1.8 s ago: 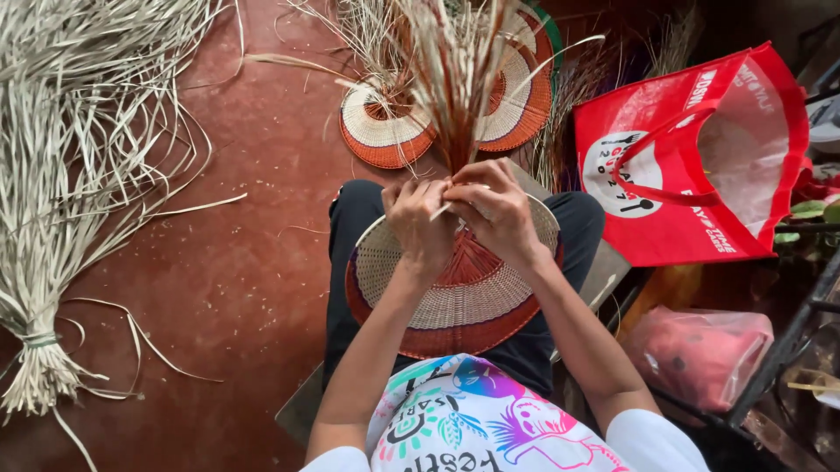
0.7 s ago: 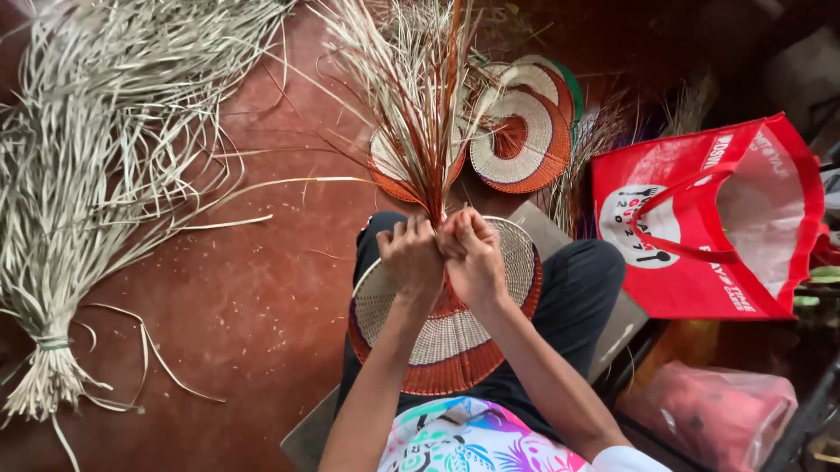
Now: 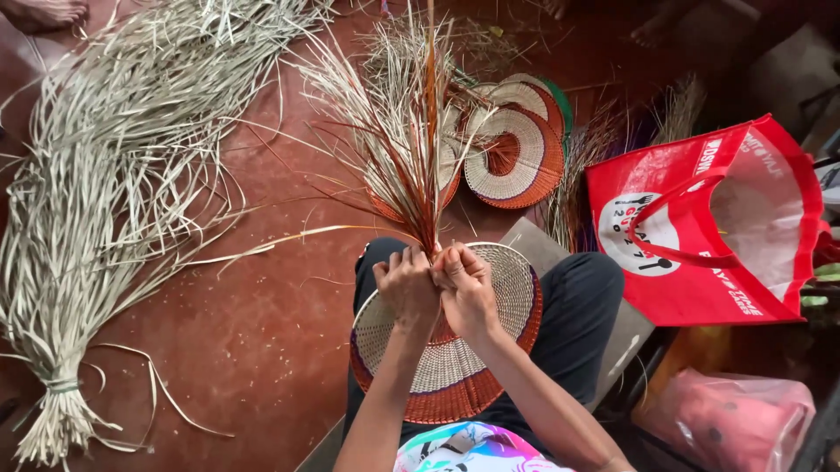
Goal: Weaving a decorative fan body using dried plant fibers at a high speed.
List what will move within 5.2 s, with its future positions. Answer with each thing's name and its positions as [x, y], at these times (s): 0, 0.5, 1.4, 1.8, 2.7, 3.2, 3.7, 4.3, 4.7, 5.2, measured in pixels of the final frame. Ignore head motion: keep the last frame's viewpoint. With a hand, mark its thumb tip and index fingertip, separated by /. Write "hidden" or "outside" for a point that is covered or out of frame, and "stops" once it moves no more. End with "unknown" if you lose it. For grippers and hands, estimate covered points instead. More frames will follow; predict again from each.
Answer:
orange and cream woven fan with long loose fibers: [444, 326] [452, 320] [458, 322] [462, 329] [468, 325] [468, 324] [460, 327] [457, 326] [456, 326] [438, 331]
left hand: [426, 255]/[422, 256] [449, 251]/[438, 254] [457, 259]/[446, 260] [463, 275]/[450, 267] [467, 276]/[456, 259] [467, 275]/[457, 256] [464, 274]/[457, 264] [458, 274]/[447, 260] [453, 277]/[447, 268] [453, 283]/[450, 265]
right hand: [453, 244]/[436, 267] [474, 251]/[451, 259] [491, 264]/[485, 258] [499, 264]/[496, 249] [483, 278]/[488, 267] [478, 279]/[480, 272] [461, 265]/[463, 263] [448, 277]/[450, 274] [449, 270]/[457, 273] [446, 283]/[460, 285]

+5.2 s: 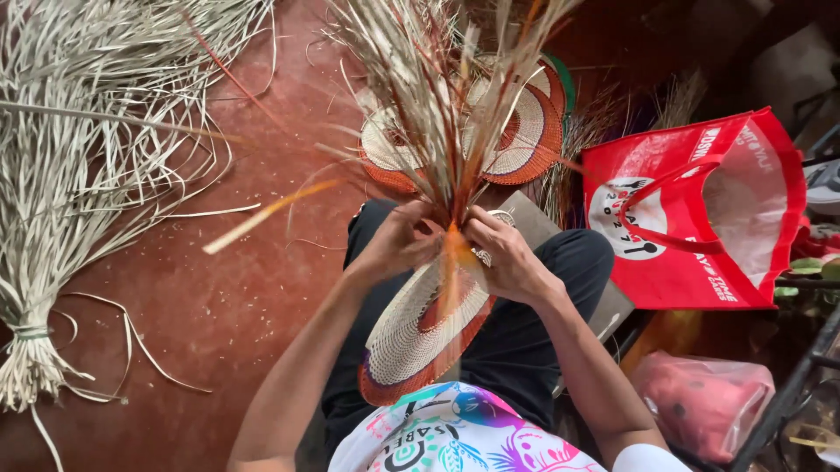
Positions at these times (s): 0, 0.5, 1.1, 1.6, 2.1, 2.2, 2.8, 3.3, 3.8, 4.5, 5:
orange and cream woven fan with long loose fibers: [440, 295] [442, 297] [443, 300] [481, 250] [465, 209] [457, 207] [453, 213] [447, 225] [447, 229] [451, 241] [456, 248]
left hand: [457, 247]/[454, 230] [458, 231]/[452, 218] [458, 239]/[452, 232] [437, 226]/[432, 226] [417, 221]/[415, 201] [418, 220]/[411, 201] [414, 220]/[414, 199] [401, 223]/[401, 201] [360, 218]/[395, 195] [418, 222]/[426, 216] [426, 227]/[426, 216]
right hand: [451, 246]/[465, 249] [455, 221]/[461, 225] [459, 218]/[461, 223] [430, 213]/[434, 198] [417, 235]/[414, 234] [414, 243]/[412, 243] [414, 259]/[410, 265] [443, 231]/[452, 214] [438, 235]/[440, 226] [417, 232]/[424, 214] [429, 235]/[432, 234]

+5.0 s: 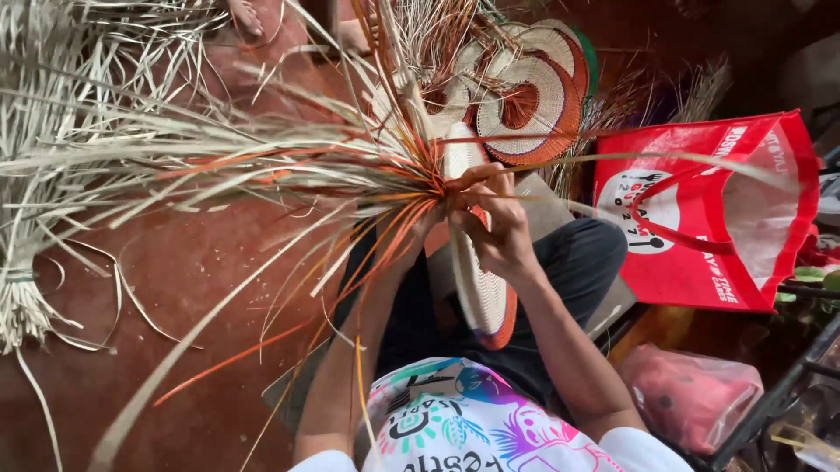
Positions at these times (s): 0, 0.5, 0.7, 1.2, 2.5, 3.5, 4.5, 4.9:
orange and cream woven fan with long loose fibers: [472, 229] [477, 280] [482, 284] [489, 278] [502, 291] [491, 262] [427, 253] [429, 287]
left hand: [441, 206]/[442, 194] [490, 211]/[481, 203] [491, 213]/[484, 208] [496, 209]/[502, 192] [514, 225]/[490, 234] [502, 171]/[508, 171] [508, 186]/[486, 182] [512, 197]/[494, 216]
right hand: [449, 213]/[452, 213] [484, 209]/[488, 181] [497, 209]/[492, 187] [551, 159]/[542, 170] [521, 216]/[520, 216] [523, 176]/[528, 162] [554, 174]/[552, 169] [538, 189]/[520, 169]

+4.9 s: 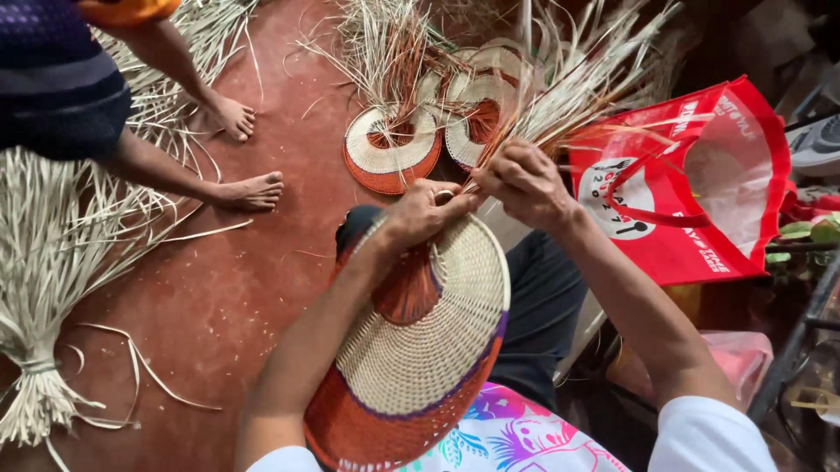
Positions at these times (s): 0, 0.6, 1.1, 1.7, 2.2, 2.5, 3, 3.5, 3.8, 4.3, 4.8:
orange and cream woven fan with long loose fibers: [409, 302] [322, 254] [349, 272] [404, 289] [502, 200] [513, 204] [518, 193] [505, 183] [546, 179] [522, 161] [461, 255]
left hand: [473, 203]/[460, 224] [436, 207]/[420, 200] [467, 219]/[441, 210] [432, 190]/[414, 214] [423, 165]/[420, 184] [436, 193]/[434, 198] [420, 205]/[431, 205] [408, 219]/[417, 214] [347, 207]/[355, 206] [405, 204]/[408, 178] [483, 173]/[449, 188]
right hand: [494, 191]/[477, 176] [519, 175]/[511, 168] [483, 188]/[474, 188] [576, 126]/[582, 99] [485, 206]/[487, 188] [457, 211]/[462, 191] [431, 212]/[426, 206] [606, 169]/[608, 160] [655, 196]/[641, 186] [556, 240]/[542, 234] [561, 292]/[563, 278]

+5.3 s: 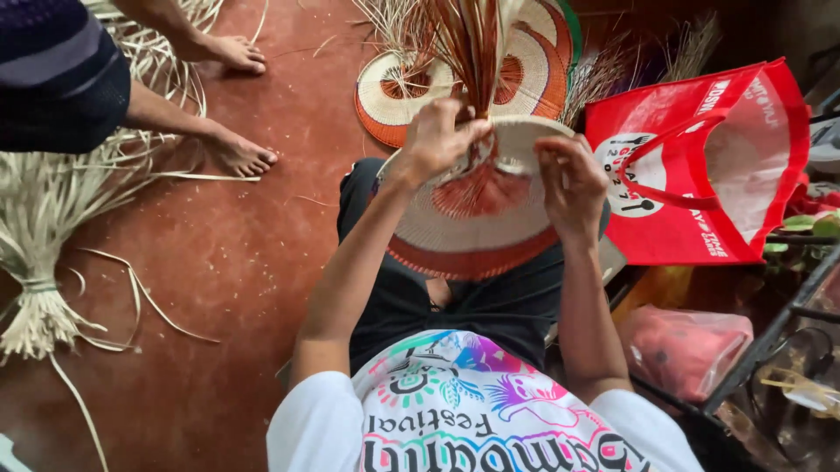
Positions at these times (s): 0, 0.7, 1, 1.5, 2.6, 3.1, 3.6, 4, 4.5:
left hand: [490, 129]/[465, 139] [482, 134]/[484, 121] [476, 140]/[486, 120] [480, 135]/[479, 118] [481, 151]/[485, 145] [484, 151]/[487, 140] [488, 145]/[477, 146] [490, 148]/[475, 151] [480, 154]/[484, 139]
right hand: [539, 150]/[535, 143] [495, 101]/[502, 88] [490, 111]/[497, 107] [487, 170]/[493, 172] [497, 138]/[502, 136] [505, 152]/[514, 142] [505, 237]/[509, 243] [510, 162]/[506, 156] [502, 121]/[508, 117]

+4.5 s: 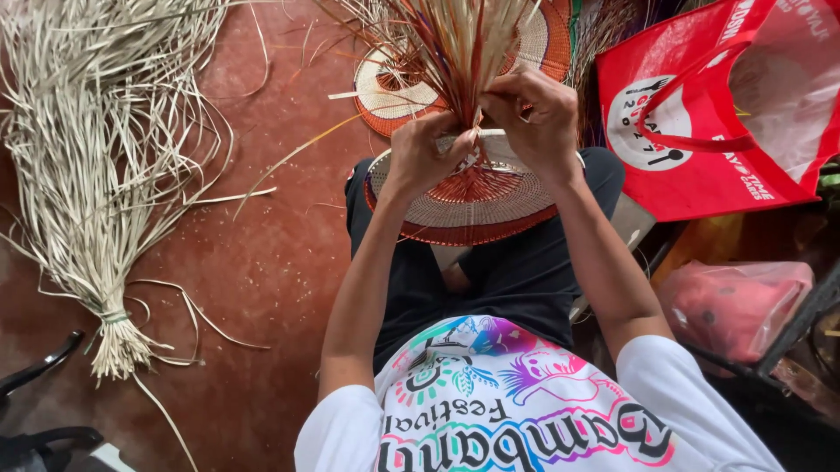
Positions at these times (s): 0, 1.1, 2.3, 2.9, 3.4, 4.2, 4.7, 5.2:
orange and cream woven fan with long loose fibers: [472, 182] [476, 180] [456, 182] [453, 214] [454, 217] [451, 228] stops
left hand: [467, 137]/[469, 121] [473, 136]/[469, 129] [451, 132]/[448, 135] [430, 144]/[443, 139] [431, 150]/[437, 144] [438, 159]/[439, 147] [442, 159]/[444, 148] [443, 156]/[444, 153]
right hand: [481, 101]/[485, 95] [501, 137]/[500, 104] [573, 200]/[551, 225] [455, 136]/[453, 114] [461, 178]/[462, 179] [437, 134]/[433, 128] stops

